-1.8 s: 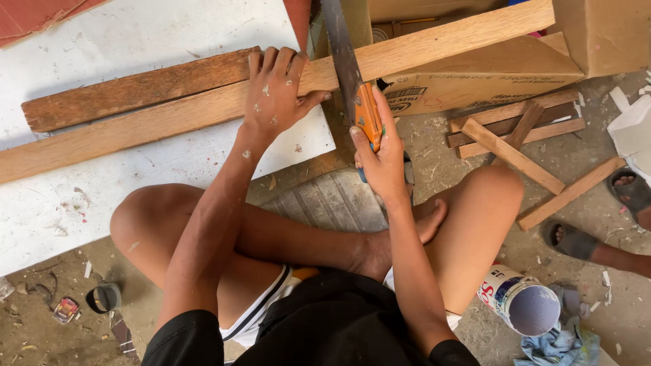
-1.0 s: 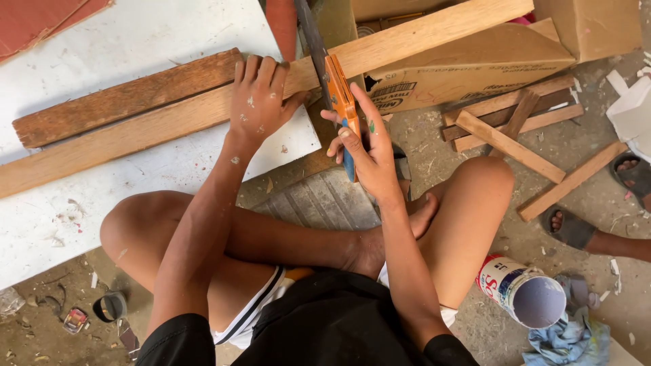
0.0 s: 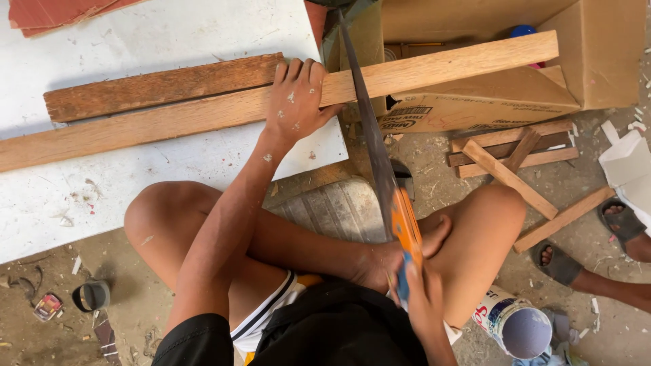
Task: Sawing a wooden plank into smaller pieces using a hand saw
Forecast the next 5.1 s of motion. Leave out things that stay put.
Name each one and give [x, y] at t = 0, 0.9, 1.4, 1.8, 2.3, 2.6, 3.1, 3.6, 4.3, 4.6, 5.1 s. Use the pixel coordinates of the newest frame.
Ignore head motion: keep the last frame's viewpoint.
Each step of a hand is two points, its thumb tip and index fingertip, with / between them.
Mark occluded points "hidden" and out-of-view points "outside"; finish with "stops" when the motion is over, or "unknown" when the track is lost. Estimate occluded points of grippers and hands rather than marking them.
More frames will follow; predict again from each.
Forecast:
hand saw with orange handle: [384, 178] [359, 48] [387, 193] [363, 68] [382, 159] [388, 190] [359, 51] [362, 56] [368, 56] stops
long light wooden plank: [280, 100] [266, 107] [280, 102] [280, 101] [274, 101] [277, 100] [265, 106] [261, 105] [249, 113] stops
left hand: [343, 102]/[318, 76] [334, 107]/[320, 82] [330, 106]/[318, 83] [332, 102]/[319, 80] [332, 102]/[318, 81] [334, 104]/[320, 83] [339, 110]/[322, 83] [339, 113]/[328, 88] [341, 112]/[327, 76] [333, 100]/[275, 50] [330, 132]/[270, 48]
right hand: [410, 265]/[395, 272] [370, 102]/[364, 110] [410, 291]/[405, 289] [371, 128]/[369, 132] [403, 250]/[395, 246] [409, 282]/[403, 282] [374, 114]/[368, 129] [365, 132]/[364, 141] [378, 135]/[375, 134] stops

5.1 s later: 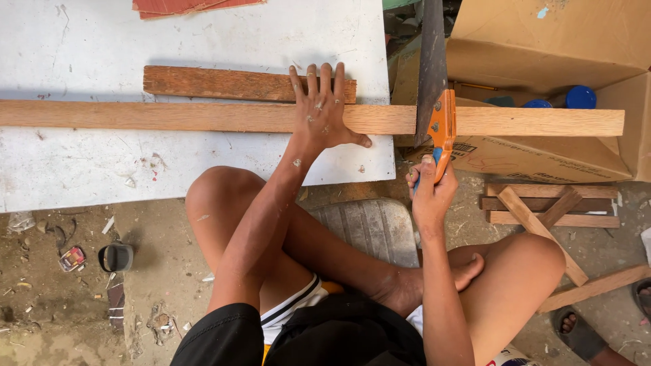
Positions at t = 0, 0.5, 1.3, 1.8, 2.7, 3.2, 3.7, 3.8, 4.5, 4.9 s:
hand saw with orange handle: [433, 83] [435, 84] [431, 83] [427, 84] [462, 187] [564, 201] [551, 196] [554, 194] [557, 207] [581, 220]
short dark wooden plank: [250, 85] [253, 92] [246, 92] [246, 91] [252, 89] [249, 97] [398, 118] [416, 119] [422, 124] [479, 128]
left hand: [374, 150]/[337, 64] [371, 148]/[338, 80] [377, 135]/[334, 77] [376, 138]/[336, 76] [334, 94]/[311, 72] [344, 74]/[312, 81] [475, 82]/[457, 84] [487, 104]/[464, 93] [404, 138]/[397, 106] [449, 131]/[455, 101]
right hand: [425, 162]/[422, 160] [434, 156]/[423, 160] [428, 152]/[423, 156] [422, 153]/[419, 158] [446, 297]/[442, 293] [509, 273]/[495, 274] [507, 269]/[493, 270] [508, 269]/[492, 270] [515, 272]/[495, 267] [527, 288]/[503, 276]

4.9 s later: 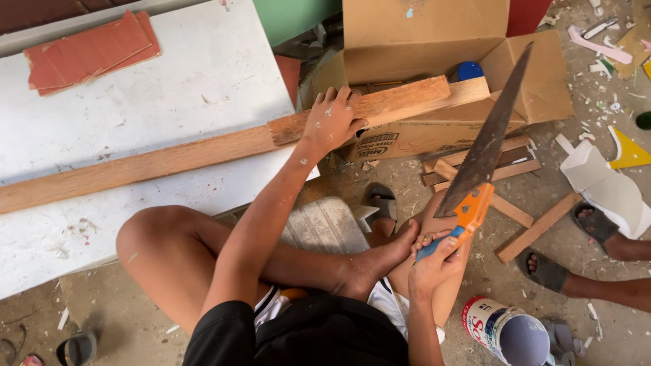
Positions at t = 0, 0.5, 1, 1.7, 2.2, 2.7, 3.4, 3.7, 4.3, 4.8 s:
hand saw with orange handle: [478, 165] [501, 177] [489, 170] [475, 169] [474, 168] [469, 167] stops
long light wooden plank: [249, 142] [266, 138] [267, 140] [263, 142] [261, 139] [260, 139] [239, 141] [243, 139] [258, 138] [260, 136]
short dark wooden plank: [360, 110] [397, 110] [401, 109] [404, 109] [404, 107] [406, 107] [415, 98] [419, 100] [411, 102] [408, 102]
left hand: [360, 122]/[355, 95] [398, 123]/[390, 102] [405, 122]/[397, 103] [403, 121]/[398, 101] [405, 119]/[397, 100] [409, 116]/[396, 95] [418, 110]/[408, 88] [414, 119]/[409, 89] [399, 94]/[403, 90] [394, 96]/[401, 90]
right hand: [456, 237]/[437, 234] [467, 244]/[447, 240] [455, 243]/[437, 239] [448, 241]/[431, 237] [450, 238]/[432, 235] [448, 237]/[433, 236] [455, 231]/[442, 229] stops

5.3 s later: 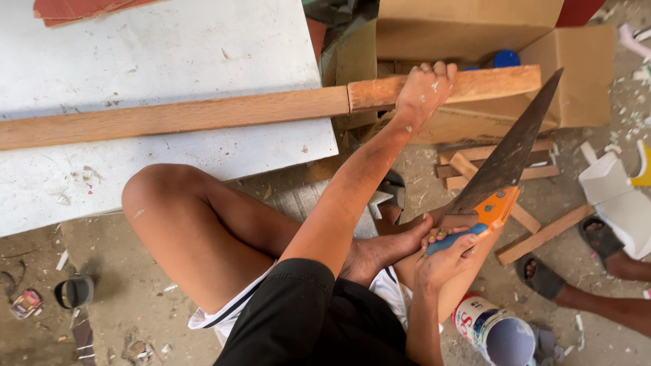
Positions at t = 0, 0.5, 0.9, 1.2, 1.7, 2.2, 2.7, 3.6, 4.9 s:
hand saw with orange handle: [505, 168] [514, 166] [460, 153] [386, 144] [361, 88] [360, 93] [352, 97] [372, 171] [347, 55]
long light wooden plank: [271, 108] [249, 117] [249, 117] [249, 117] [248, 117] [252, 117] [248, 119] [259, 120] [258, 118]
short dark wooden plank: [445, 87] [452, 89] [381, 40] [264, 47] [247, 45] [213, 39] [144, 56] stops
left hand: [434, 75]/[438, 72] [416, 105]/[409, 76] [351, 58]/[341, 23] [242, 67]/[217, 49] [332, 109]/[318, 92] [219, 51]/[218, 27] [321, 95]/[311, 94] [332, 104]/[319, 98] [333, 100]/[320, 90]
right hand: [478, 237]/[458, 233] [451, 236]/[456, 233] [420, 244]/[425, 238] [388, 234]/[388, 231] [365, 171]/[368, 169] [363, 183]/[364, 174] [358, 176]/[359, 172] [386, 258]/[389, 259] [363, 121]/[366, 121]

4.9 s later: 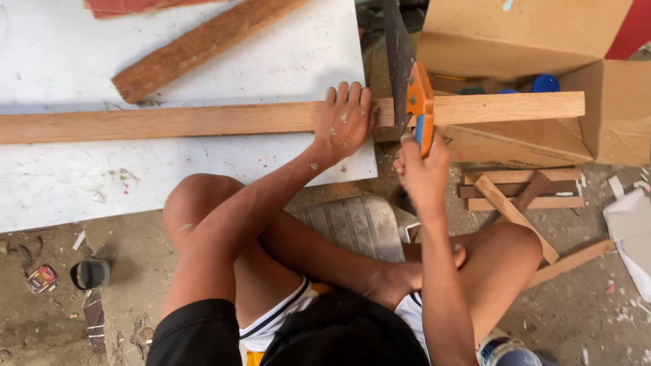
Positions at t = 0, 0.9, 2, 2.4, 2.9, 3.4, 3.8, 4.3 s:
hand saw with orange handle: [405, 71] [400, 84] [408, 108] [402, 101] [413, 231] [404, 97] [406, 105] [416, 252]
right hand: [409, 138]/[412, 139] [401, 132]/[416, 85] [411, 154]/[432, 115] [403, 157]/[421, 114] [420, 311]/[441, 274] [413, 137]/[429, 95] [412, 146]/[432, 102] [426, 331]/[444, 300]

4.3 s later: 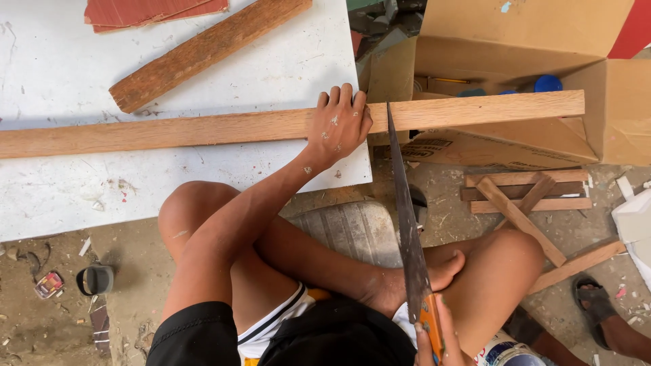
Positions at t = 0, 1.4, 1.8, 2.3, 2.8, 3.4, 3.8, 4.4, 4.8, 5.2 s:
hand saw with orange handle: [412, 254] [398, 174] [391, 86] [426, 173] [408, 149] [408, 143] [403, 148] [408, 211] [416, 254] [408, 217]
long light wooden plank: [292, 124] [294, 123] [290, 122] [305, 121] [310, 130] [309, 130] [308, 130] [304, 129] [301, 128] [288, 124]
left hand: [365, 110]/[356, 104] [364, 110]/[357, 104] [364, 112]/[358, 105] [375, 115]/[354, 105] [380, 133]/[357, 105] [377, 133]/[359, 106] [379, 132]/[360, 104] [385, 128]/[359, 105] [386, 128]/[358, 103] [380, 116]/[354, 103]
right hand: [422, 333]/[440, 303] [400, 234]/[417, 198] [398, 124]/[405, 80] [411, 238]/[440, 218] [404, 207]/[426, 180] [404, 202]/[427, 176] [402, 206]/[423, 179] [413, 292]/[435, 259] [427, 337]/[446, 313] [417, 293]/[440, 256]

